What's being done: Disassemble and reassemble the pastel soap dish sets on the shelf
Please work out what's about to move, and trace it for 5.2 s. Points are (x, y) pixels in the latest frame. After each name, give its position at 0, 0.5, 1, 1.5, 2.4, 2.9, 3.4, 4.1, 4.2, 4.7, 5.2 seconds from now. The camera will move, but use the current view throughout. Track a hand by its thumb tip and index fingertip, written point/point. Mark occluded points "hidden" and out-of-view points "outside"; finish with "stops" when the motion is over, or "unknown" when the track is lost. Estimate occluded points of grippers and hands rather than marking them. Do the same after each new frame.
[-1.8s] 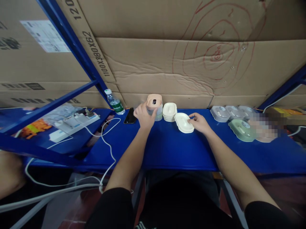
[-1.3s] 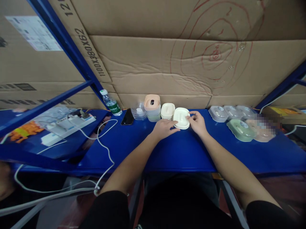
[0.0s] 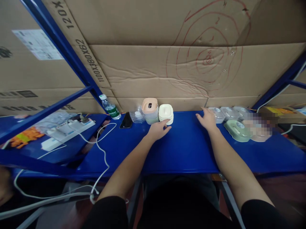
clear soap dish lid: (217, 113) (190, 117) (180, 124) (180, 122) (135, 95) (135, 108) (134, 110) stops
gray slotted soap dish shell: (217, 116) (191, 120) (180, 127) (179, 130) (179, 130) (178, 130) (179, 130) (178, 127) (178, 126) (180, 122) (162, 106)
left hand: (170, 127)/(170, 120) (173, 131)/(173, 126) (174, 134)/(171, 121) (171, 127)/(171, 119) (141, 109)/(138, 110) (138, 112)/(129, 106) (139, 110)/(126, 104) (175, 140)/(175, 120) (175, 138)/(174, 120) (171, 128)/(173, 120) (159, 117)/(156, 111)
right hand: (197, 114)/(200, 107) (188, 120)/(190, 111) (185, 134)/(181, 121) (183, 125)/(183, 117) (189, 114)/(189, 111) (182, 126)/(181, 117) (181, 139)/(177, 122) (180, 132)/(178, 120) (180, 131)/(179, 120) (185, 122)/(183, 114) (183, 119)/(184, 111)

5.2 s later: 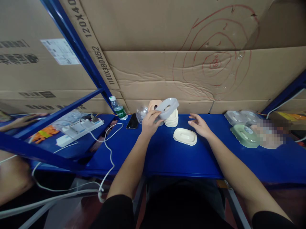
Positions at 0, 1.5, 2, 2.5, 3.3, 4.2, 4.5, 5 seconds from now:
gray slotted soap dish shell: (167, 108) (148, 98) (151, 104) (155, 105) stops
cream soap dish tray: (185, 136) (183, 136) (183, 136) (183, 135) (184, 126) (170, 109) stops
left hand: (164, 119)/(161, 113) (150, 108)/(143, 106) (150, 108)/(142, 103) (154, 112)/(148, 106) (179, 133)/(179, 121) (167, 120)/(159, 110) (166, 120)/(160, 111) (175, 129)/(175, 125)
right hand: (188, 121)/(189, 114) (188, 149)/(181, 131) (187, 149)/(181, 131) (193, 144)/(186, 133) (185, 132)/(191, 131) (172, 117)/(171, 115) (172, 120)/(171, 118) (191, 118)/(193, 111)

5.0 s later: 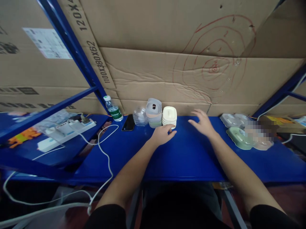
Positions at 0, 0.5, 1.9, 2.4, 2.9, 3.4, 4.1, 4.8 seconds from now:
clear soap dish lid: (240, 136) hidden (164, 113) (132, 106) (140, 114) stops
green slotted soap dish shell: (240, 139) (219, 139) (182, 141) (182, 141) (182, 141) (182, 142) (181, 135) (179, 126)
left hand: (174, 132)/(174, 128) (175, 136)/(174, 132) (161, 121)/(160, 118) (132, 116)/(133, 111) (139, 116)/(133, 106) (179, 153)/(179, 130) (180, 146)/(175, 121) (174, 130)/(170, 129)
right hand: (191, 121)/(192, 114) (203, 126)/(209, 118) (185, 134)/(189, 115) (184, 133)/(185, 119) (182, 141)/(180, 126) (186, 155)/(177, 134) (184, 144)/(181, 127) (182, 138)/(187, 116)

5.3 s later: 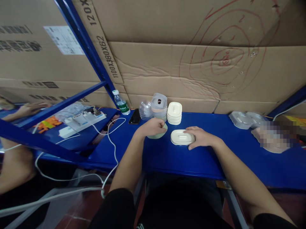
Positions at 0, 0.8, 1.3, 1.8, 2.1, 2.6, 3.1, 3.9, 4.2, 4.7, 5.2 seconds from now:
green slotted soap dish shell: (158, 131) (150, 126) (152, 126) stops
cream soap dish tray: (183, 137) (186, 128) (176, 115) (174, 107) stops
clear soap dish lid: (240, 118) (240, 118) (240, 118) (240, 118) (240, 118) (240, 118) (240, 118) (216, 121) (198, 126) (196, 126) (192, 128)
gray slotted soap dish shell: (240, 121) (240, 121) (240, 121) (240, 121) (240, 121) (240, 121) (240, 121) (216, 124) (198, 129) (196, 129) (192, 132)
left hand: (165, 131)/(161, 130) (171, 130)/(165, 129) (172, 129)/(165, 130) (172, 130)/(165, 130) (172, 129)/(165, 130) (172, 129)/(165, 129) (172, 129)/(165, 130) (171, 128)/(166, 128) (173, 125)/(170, 123) (182, 133)/(182, 126) (181, 127)/(183, 123)
right hand: (189, 149)/(182, 132) (192, 133)/(192, 132) (182, 119)/(182, 120) (171, 114)/(172, 113) (173, 115)/(172, 114) (172, 118)/(171, 112) (214, 114)/(219, 107) (209, 123)/(213, 115) (198, 137)/(194, 124) (196, 137)/(192, 119) (192, 142)/(186, 124)

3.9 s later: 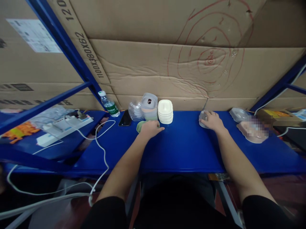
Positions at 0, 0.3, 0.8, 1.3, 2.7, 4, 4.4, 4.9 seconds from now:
clear soap dish lid: (205, 118) (188, 124) (186, 124) (182, 127) (174, 108) (134, 105) stops
gray slotted soap dish shell: (205, 121) (188, 127) (186, 127) (182, 130) (188, 128) (188, 128) (187, 128) (183, 128)
left hand: (163, 128)/(158, 128) (165, 124)/(162, 123) (173, 132)/(173, 124) (172, 125)/(174, 122) (166, 122)/(162, 118) (138, 108)/(128, 99) (134, 108)/(127, 102) (178, 135)/(178, 123)
right hand: (199, 120)/(202, 112) (189, 134)/(185, 122) (187, 134)/(183, 118) (183, 139)/(176, 122) (194, 114)/(191, 108) (187, 119)/(187, 113) (185, 131)/(184, 117) (185, 137)/(179, 122)

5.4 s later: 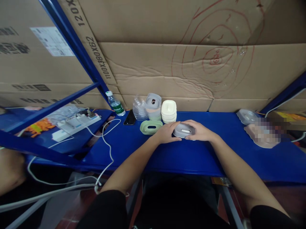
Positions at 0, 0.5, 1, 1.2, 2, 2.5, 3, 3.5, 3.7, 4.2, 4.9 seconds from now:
gray slotted soap dish shell: (184, 130) (184, 131) (183, 128) (176, 120) (148, 125) stops
cream soap dish tray: hidden hidden (186, 136) (186, 136) (188, 133) (181, 107) (168, 106) stops
clear soap dish lid: (262, 134) (262, 134) (262, 134) (262, 134) (262, 134) (262, 134) (262, 134) (262, 134) (262, 134) (232, 127) (187, 124)
peach slotted soap dish shell: (262, 136) (262, 136) (262, 136) (262, 136) (262, 136) (262, 136) (262, 136) (262, 136) (262, 136) (229, 130) (186, 133)
left hand: (181, 140)/(181, 122) (180, 139)/(181, 121) (172, 128)/(178, 121) (165, 121)/(167, 113) (141, 121)/(141, 125) (141, 121)/(140, 127) (142, 121)/(141, 127) (142, 121)/(141, 125) (143, 118)/(140, 123) (157, 114)/(155, 116) (177, 133)/(179, 123)
right hand: (185, 138)/(180, 123) (185, 139)/(179, 124) (186, 136)/(181, 121) (186, 135)/(182, 118) (193, 128)/(194, 130) (188, 111)/(190, 111) (174, 106)/(175, 103) (187, 105)/(192, 102) (213, 110)/(220, 105) (223, 133)/(231, 124) (191, 133)/(186, 119)

